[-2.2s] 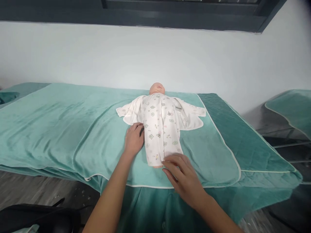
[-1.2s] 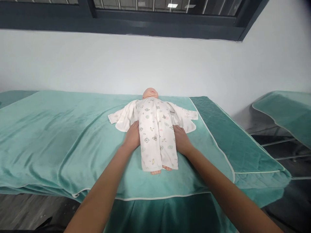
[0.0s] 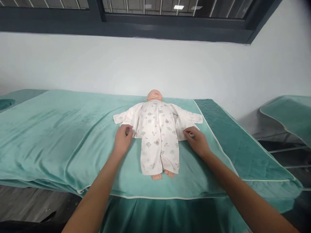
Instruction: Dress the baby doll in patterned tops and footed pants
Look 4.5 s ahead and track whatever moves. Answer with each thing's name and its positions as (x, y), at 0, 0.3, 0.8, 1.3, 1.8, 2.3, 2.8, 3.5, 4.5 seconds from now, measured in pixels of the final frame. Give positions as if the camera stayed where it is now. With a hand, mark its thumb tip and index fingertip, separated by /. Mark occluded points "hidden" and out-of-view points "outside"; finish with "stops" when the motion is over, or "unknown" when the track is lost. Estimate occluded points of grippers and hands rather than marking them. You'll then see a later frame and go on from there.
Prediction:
white patterned baby top: (157, 111) (156, 111) (155, 113) (155, 114) (155, 118) stops
left hand: (131, 131)/(132, 129) (128, 126)/(122, 124) (123, 125)/(121, 128) (150, 125)/(151, 126) (147, 97)/(149, 100) (155, 95)/(155, 97) (156, 98)/(156, 99) (155, 99)/(154, 100) (154, 101)/(156, 99)
right hand: (185, 133)/(184, 133) (190, 126)/(195, 126) (166, 132)/(167, 130) (174, 126)/(177, 133) (158, 101)/(162, 104) (159, 95)/(159, 98) (157, 96)/(157, 99) (156, 98)/(155, 101) (157, 100)/(156, 101)

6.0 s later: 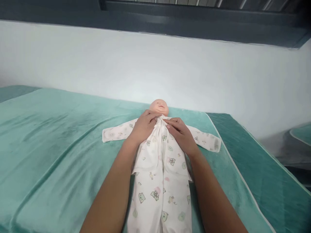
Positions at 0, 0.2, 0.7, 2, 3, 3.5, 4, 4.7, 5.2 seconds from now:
left hand: (156, 118)/(163, 116) (155, 118)/(163, 118) (161, 125)/(159, 127) (167, 124)/(162, 127) (159, 123)/(166, 116) (159, 121)/(165, 115) (159, 121)/(165, 117) (159, 118)/(165, 117) (158, 115)/(163, 115)
right hand: (167, 124)/(162, 123) (169, 122)/(165, 121) (166, 128)/(167, 131) (162, 130)/(164, 127) (172, 121)/(170, 121) (167, 123)/(164, 120) (167, 123)/(161, 123) (166, 125)/(164, 120) (167, 124)/(164, 119)

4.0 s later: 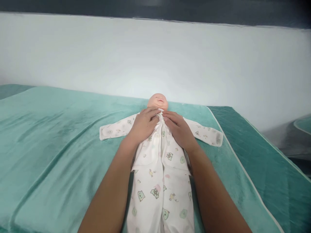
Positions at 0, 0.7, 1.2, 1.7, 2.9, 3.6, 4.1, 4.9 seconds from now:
left hand: (157, 117)/(163, 112) (157, 113)/(164, 112) (156, 110)/(162, 110) (153, 110)/(159, 110) (162, 135)/(159, 136) (161, 137)/(156, 139) (162, 137)/(157, 137) (167, 134)/(163, 134)
right hand: (165, 119)/(160, 118) (165, 120)/(163, 116) (166, 120)/(163, 114) (166, 119)/(159, 117) (168, 144)/(175, 148) (165, 139)/(170, 142) (166, 135)/(169, 139) (166, 134)/(168, 138)

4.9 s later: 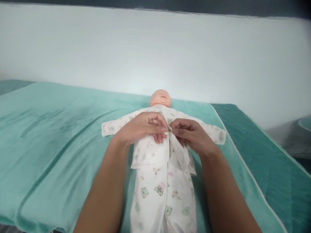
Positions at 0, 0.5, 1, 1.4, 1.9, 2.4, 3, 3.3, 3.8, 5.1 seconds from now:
left hand: (172, 131)/(166, 131) (171, 130)/(166, 129) (168, 133)/(166, 130) (169, 133)/(164, 130) (171, 134)/(162, 132) (164, 135)/(161, 130) (162, 137)/(159, 132) (166, 142)/(163, 136) (158, 113)/(163, 113) (155, 116)/(165, 117)
right hand: (170, 130)/(172, 134) (170, 130)/(170, 133) (168, 131)/(169, 130) (166, 138)/(169, 131) (166, 140)/(167, 130) (165, 140)/(166, 131) (164, 134)/(165, 132) (165, 131)/(166, 132) (175, 116)/(171, 119) (173, 117)/(170, 119)

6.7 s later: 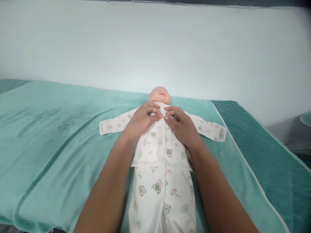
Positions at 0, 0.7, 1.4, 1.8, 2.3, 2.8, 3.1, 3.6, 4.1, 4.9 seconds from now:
left hand: (161, 116)/(162, 118) (159, 110)/(167, 105) (159, 110)/(165, 104) (158, 110)/(166, 105) (128, 128)/(131, 118) (106, 134)/(107, 122) (112, 129)/(111, 119) (99, 123)/(97, 112) (98, 142)/(99, 134) outside
right hand: (165, 117)/(166, 120) (167, 116)/(168, 114) (166, 114)/(161, 110) (165, 113)/(160, 108) (198, 129)/(197, 121) (218, 132)/(220, 127) (217, 130)/(217, 122) (221, 131)/(220, 120) (224, 144)/(225, 135) outside

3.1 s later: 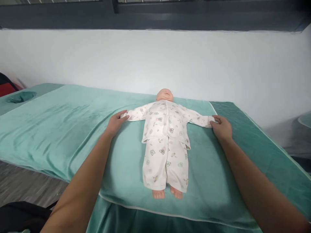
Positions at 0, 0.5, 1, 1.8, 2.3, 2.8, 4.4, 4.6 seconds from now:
left hand: (129, 117)/(127, 111) (120, 112)/(118, 105) (120, 125)/(120, 120) (149, 186)/(149, 187) (144, 195)/(145, 192) (165, 190)/(174, 183) (143, 161)/(143, 154) (145, 129)/(146, 128)
right hand: (211, 122)/(212, 116) (215, 123)/(214, 114) (215, 131)/(217, 125) (169, 187)/(166, 188) (182, 206)/(176, 200) (186, 192)/(184, 194) (200, 164)/(199, 157) (190, 132)/(189, 132)

